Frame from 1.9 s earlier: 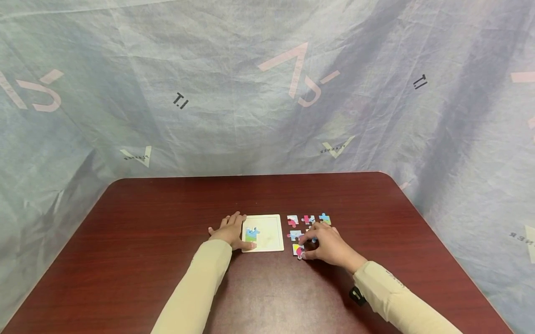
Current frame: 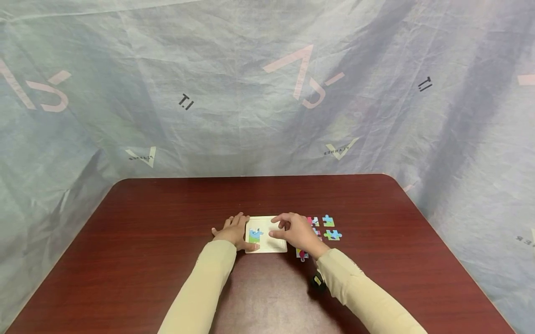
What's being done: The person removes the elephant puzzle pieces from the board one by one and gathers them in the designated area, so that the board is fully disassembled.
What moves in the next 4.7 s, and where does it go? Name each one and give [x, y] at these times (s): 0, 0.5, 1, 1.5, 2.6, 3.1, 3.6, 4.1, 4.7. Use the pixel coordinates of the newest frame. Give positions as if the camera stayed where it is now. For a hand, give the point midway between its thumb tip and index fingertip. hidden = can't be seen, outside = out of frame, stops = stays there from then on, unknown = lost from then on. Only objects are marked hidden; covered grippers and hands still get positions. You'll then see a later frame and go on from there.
light blue puzzle piece: [256, 233] [256, 233] [256, 233] [256, 233] [258, 230] [263, 229] [264, 230] [267, 230] [280, 229]
right hand: [273, 229] [266, 232] [260, 235] [260, 235] [266, 230] [267, 232] [269, 233] [272, 232] [285, 230]

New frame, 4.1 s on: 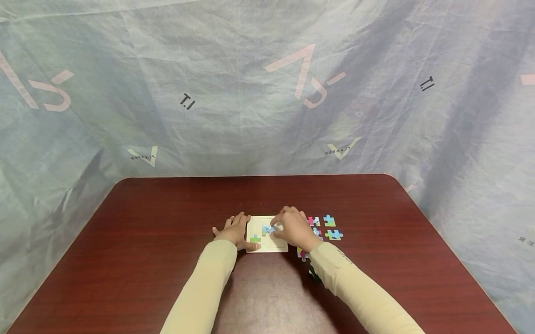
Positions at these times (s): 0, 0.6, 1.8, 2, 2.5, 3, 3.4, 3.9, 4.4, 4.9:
light blue puzzle piece: [268, 230] [281, 228] [312, 239] [314, 242] [318, 249] stops
right hand: [273, 231] [286, 230] [316, 241] [320, 243] [324, 249] [326, 252] [326, 248] [316, 230] [295, 226] [278, 229]

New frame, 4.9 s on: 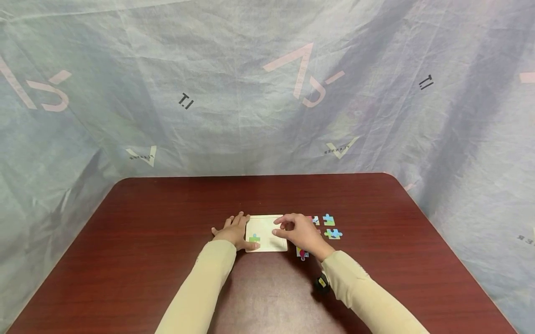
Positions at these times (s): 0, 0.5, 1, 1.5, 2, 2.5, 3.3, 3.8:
right hand: [277, 229] [265, 237] stops

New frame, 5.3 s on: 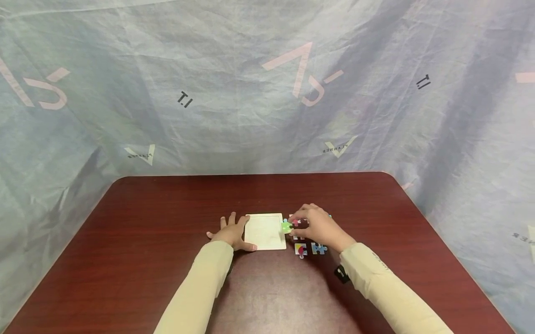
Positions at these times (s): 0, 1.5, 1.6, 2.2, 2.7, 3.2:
green puzzle piece: [286, 226] [330, 239] [331, 241] [337, 248] stops
right hand: [292, 229] [337, 240] [338, 242] [342, 249] [340, 247] [329, 236]

